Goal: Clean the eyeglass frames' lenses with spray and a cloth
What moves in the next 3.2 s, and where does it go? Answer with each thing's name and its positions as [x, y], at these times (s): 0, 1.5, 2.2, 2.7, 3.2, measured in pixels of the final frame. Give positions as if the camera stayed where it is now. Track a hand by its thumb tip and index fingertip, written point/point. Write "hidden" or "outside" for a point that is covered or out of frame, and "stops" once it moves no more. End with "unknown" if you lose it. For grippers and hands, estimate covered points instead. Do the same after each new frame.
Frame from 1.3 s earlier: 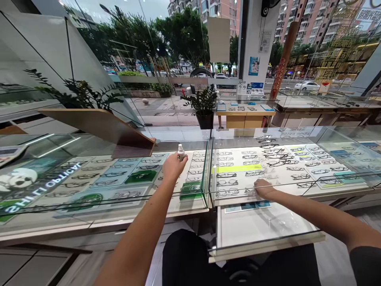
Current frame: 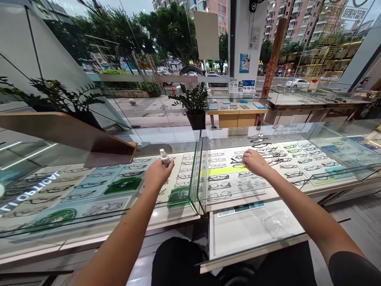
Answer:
thin-rimmed eyeglasses: hidden [246, 175] [244, 174] [232, 222] [235, 149]
right hand: [245, 161]/[244, 165] [242, 193]/[241, 193] [249, 180]/[244, 178] [243, 229]/[236, 226] [235, 143]/[237, 153]

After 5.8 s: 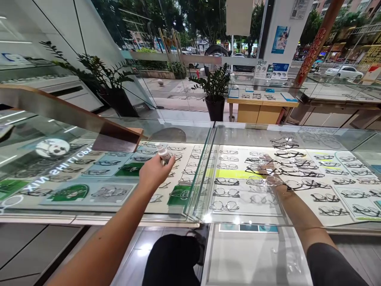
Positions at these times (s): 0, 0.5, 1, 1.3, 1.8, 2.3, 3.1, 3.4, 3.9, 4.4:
small white spray bottle: [163, 153] [166, 153] [169, 150] stops
round metal-rimmed eyeglasses: hidden hidden [257, 177] [243, 226] [240, 213] [250, 172] [257, 144] stops
left hand: [173, 157]/[167, 162] [174, 156]/[169, 161] [176, 156]/[173, 158] stops

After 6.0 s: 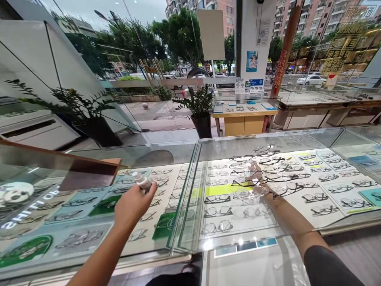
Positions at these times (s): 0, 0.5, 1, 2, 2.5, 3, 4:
small white spray bottle: [142, 182] [139, 183] [147, 180] [150, 178] [149, 179] [150, 179] [146, 182]
light wire-rimmed eyeglasses: hidden hidden [241, 191] [232, 148] [234, 152] [236, 155] [239, 161]
left hand: [155, 183]/[147, 191] [153, 184]/[146, 192] [157, 181]/[152, 187] [159, 181]/[157, 184] [159, 181]/[156, 185] [160, 180]/[156, 184] [144, 183]/[125, 181]

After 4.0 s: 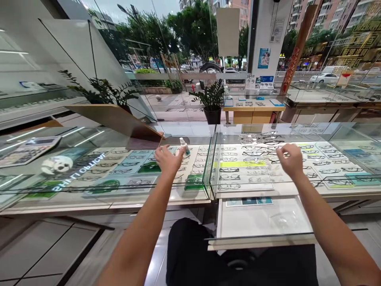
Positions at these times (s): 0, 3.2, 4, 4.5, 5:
left hand: [182, 147]/[170, 145] [224, 160]/[223, 161] [231, 156]/[227, 159] [236, 161]/[235, 162] [221, 180]/[219, 182]

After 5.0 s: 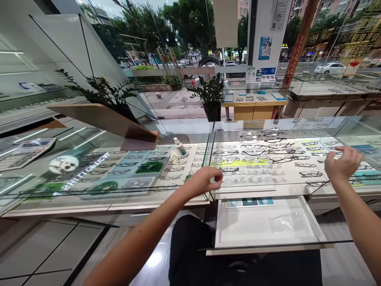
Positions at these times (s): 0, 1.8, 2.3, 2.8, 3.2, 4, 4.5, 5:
black eyeglasses with tag: [229, 169] hidden hidden [229, 168] [231, 214] [223, 143] [223, 144] [224, 145]
left hand: [218, 182]/[216, 185] [164, 159]/[163, 161] [165, 159]/[164, 161] [163, 157]/[164, 159] [167, 158]/[168, 161] stops

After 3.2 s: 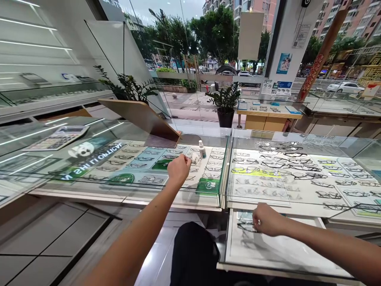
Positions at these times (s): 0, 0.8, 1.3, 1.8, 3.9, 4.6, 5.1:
black eyeglasses with tag: [248, 226] [242, 151] stops
left hand: [187, 159]/[186, 162] [186, 160]/[187, 162] [187, 160]/[187, 162] [187, 160]/[187, 163] [184, 161]/[182, 167] [182, 162]/[181, 168] [185, 159]/[184, 165]
right hand: [256, 224]/[256, 228] [243, 150]/[244, 153] stops

